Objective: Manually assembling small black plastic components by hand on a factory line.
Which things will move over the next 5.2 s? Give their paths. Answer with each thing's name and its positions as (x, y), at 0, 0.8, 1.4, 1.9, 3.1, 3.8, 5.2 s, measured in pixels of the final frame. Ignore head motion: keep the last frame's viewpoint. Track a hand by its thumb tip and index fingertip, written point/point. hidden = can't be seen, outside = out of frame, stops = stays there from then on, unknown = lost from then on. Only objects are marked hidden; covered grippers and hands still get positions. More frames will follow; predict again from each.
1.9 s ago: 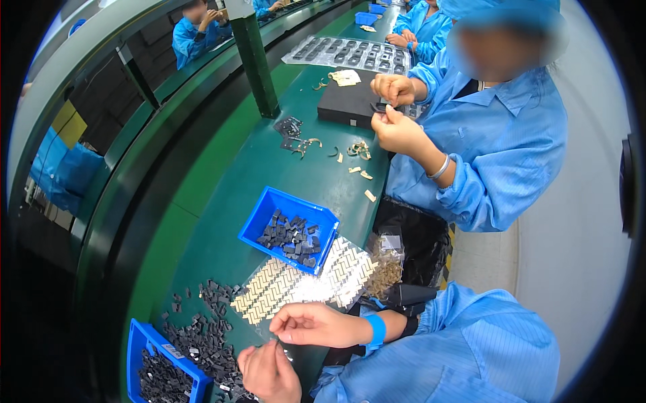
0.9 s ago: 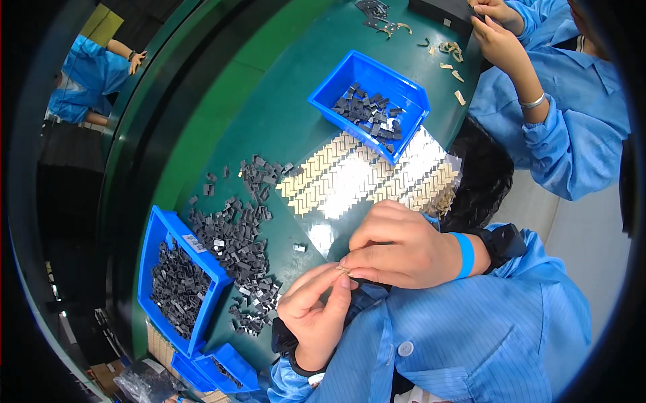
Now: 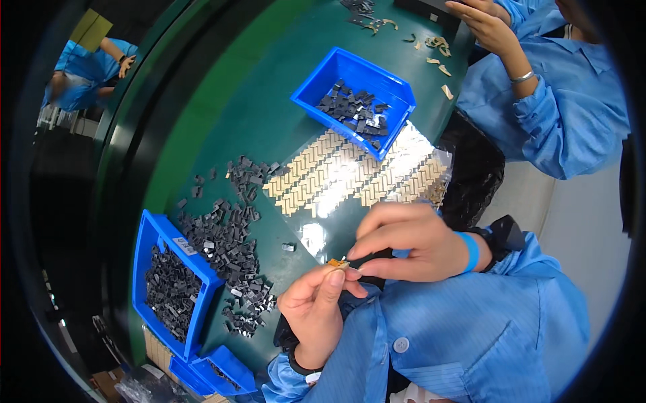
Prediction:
small black plastic clip: (289, 247) (289, 247) (289, 247) (289, 247) (310, 281) (308, 275) (313, 269)
small black adhesive strip: (337, 264) (326, 271) (335, 278) (342, 284) (301, 263) (318, 264) (309, 258)
tan backing paper scrap: hidden (328, 270) (455, 166) hidden hidden hidden hidden
left hand: (335, 275)/(347, 269) (322, 285)/(325, 272) (323, 286)/(312, 276) (338, 296)/(349, 297) (289, 274)/(307, 268) (294, 282)/(301, 263) unknown
right hand: (367, 273)/(359, 258) (338, 280)/(336, 274) (473, 160)/(486, 163) (356, 284)/(356, 278) (320, 297)/(305, 267) (330, 277)/(326, 263) (325, 269)/(324, 265)

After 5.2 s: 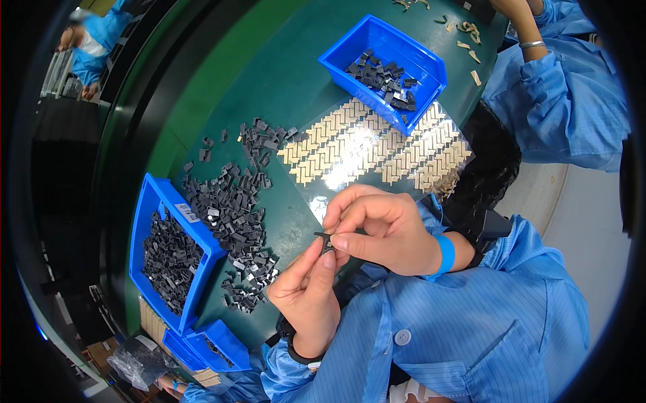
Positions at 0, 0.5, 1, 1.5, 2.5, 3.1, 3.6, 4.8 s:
small black plastic clip: (327, 247) (330, 247) (327, 246) (327, 252) hidden (357, 291) hidden hidden
small black adhesive strip: (323, 235) (326, 235) (327, 240) (325, 247) hidden (357, 290) hidden hidden
right hand: (339, 248)/(338, 243) (339, 249)/(346, 245) (336, 254)/(343, 249) (337, 259)/(341, 250) (339, 275)/(351, 270) (369, 305)/(380, 260) (432, 199)/(435, 188) (406, 194)/(406, 198)

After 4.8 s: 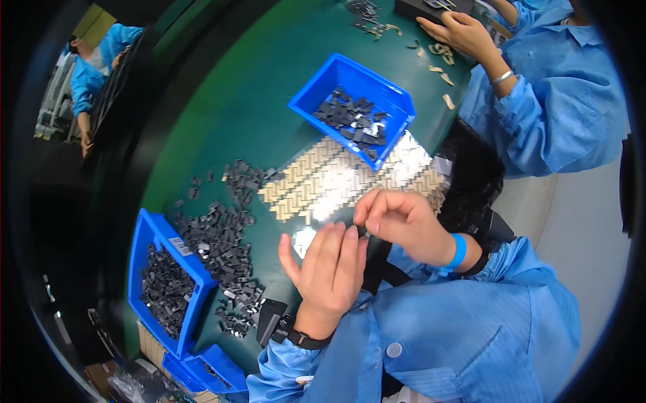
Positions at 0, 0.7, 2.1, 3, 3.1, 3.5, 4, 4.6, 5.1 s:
small black adhesive strip: (362, 228) (313, 275) (321, 281) (306, 278) (302, 283) (329, 287) (318, 242) (318, 242) (290, 281)
tan backing paper scrap: hidden hidden (322, 280) (378, 240) hidden hidden hidden hidden hidden
left hand: (358, 246)/(350, 233) (323, 291)/(317, 276) (317, 290)/(319, 279) (298, 290)/(308, 283) (298, 294)/(299, 284) (320, 304)/(325, 303) (306, 273)/(287, 260) (244, 234)/(237, 219) (301, 293)/(293, 265)
right hand: (373, 227)/(373, 231) (329, 289)/(328, 277) (333, 287)/(331, 280) (395, 240)/(400, 237) (444, 197)/(448, 194) (345, 280)/(344, 275) (328, 245)/(329, 244) (328, 247)/(330, 244) (309, 302)/(301, 277)

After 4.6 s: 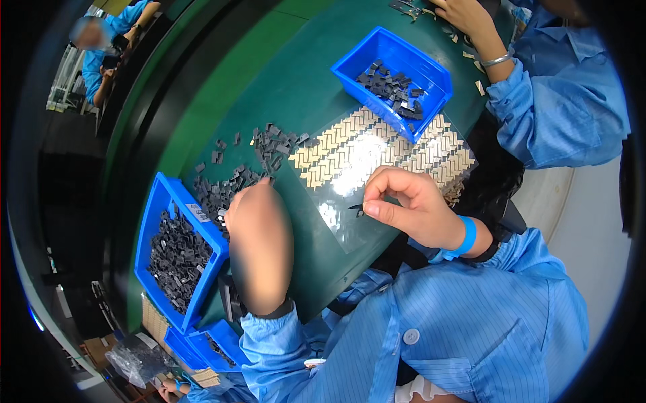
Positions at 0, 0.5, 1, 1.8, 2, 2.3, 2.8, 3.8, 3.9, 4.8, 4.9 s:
small black adhesive strip: (356, 208) (332, 245) (340, 258) (341, 242) (340, 240) (341, 239) (343, 241) (341, 242) (341, 242) (350, 253) (351, 255)
left hand: (271, 199)/(265, 182) (336, 261)/(329, 230) (353, 281)/(354, 252) (344, 269)/(333, 245) (344, 268)/(333, 244) (345, 267)/(334, 243) (345, 268)/(334, 244) (342, 267)/(324, 240) (342, 266)/(322, 238) (360, 276)/(354, 241) (355, 275)/(345, 244)
right hand: (368, 214)/(368, 211) (347, 269)/(348, 239) (363, 277)/(356, 253) (356, 250)/(356, 246) (355, 250)/(357, 246) (356, 250)/(359, 246) (355, 253)/(359, 248) (351, 261)/(356, 248) (351, 262)/(356, 247) (358, 276)/(364, 271) (353, 275)/(365, 272)

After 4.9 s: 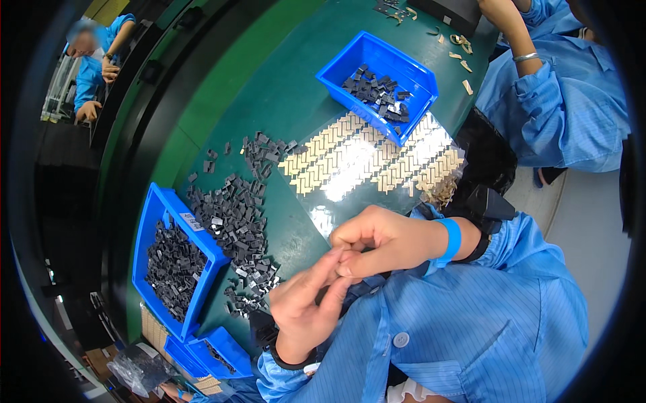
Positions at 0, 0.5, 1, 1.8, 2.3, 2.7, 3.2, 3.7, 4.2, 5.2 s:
small black adhesive strip: hidden hidden hidden (344, 183) (354, 253) (360, 314) (368, 308) (377, 312) (361, 306) (340, 286)
tan backing paper scrap: hidden hidden hidden hidden hidden hidden hidden (377, 311) (448, 212) hidden
left hand: (347, 279)/(335, 249) (329, 280)/(338, 259) (176, 286)/(162, 277) (340, 198)/(337, 169) (345, 239)/(326, 209) (350, 321)/(363, 315) (370, 313)/(370, 307) (377, 317)/(379, 308) (359, 318)/(363, 307) (335, 292)/(332, 280)
right hand: (344, 280)/(356, 277) (351, 284)/(360, 261) (362, 201)/(365, 192) (353, 193)/(345, 176) (365, 224)/(362, 216) (376, 319)/(366, 321) (380, 317)/(378, 310) (393, 320)/(395, 312) (459, 219)/(464, 213) (354, 291)/(349, 284)

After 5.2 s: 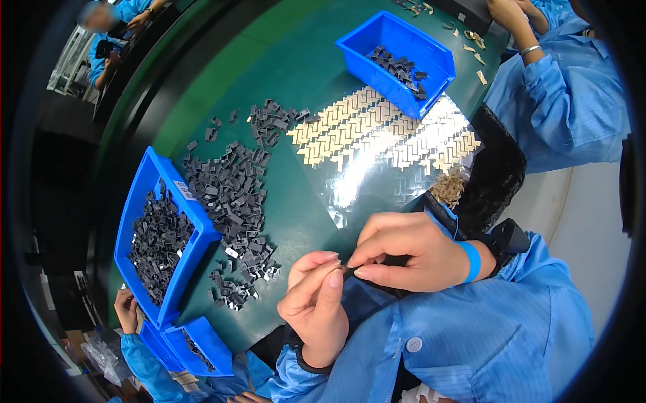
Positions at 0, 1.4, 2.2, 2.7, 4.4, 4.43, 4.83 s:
small black plastic clip: hidden hidden hidden (321, 227) (361, 250) stops
small black adhesive strip: (346, 270) (373, 291) (407, 211) (425, 198) (360, 241) stops
left hand: (340, 278)/(337, 263) (368, 316)/(379, 304) (274, 152)/(272, 134) (324, 237)/(316, 205) (361, 272)/(348, 247) stops
right hand: (364, 276)/(358, 266) (392, 292)/(390, 284) (417, 215)/(416, 209) (428, 230)/(430, 196) (378, 251)/(374, 245) (378, 251)/(375, 246) (372, 253)/(374, 248)

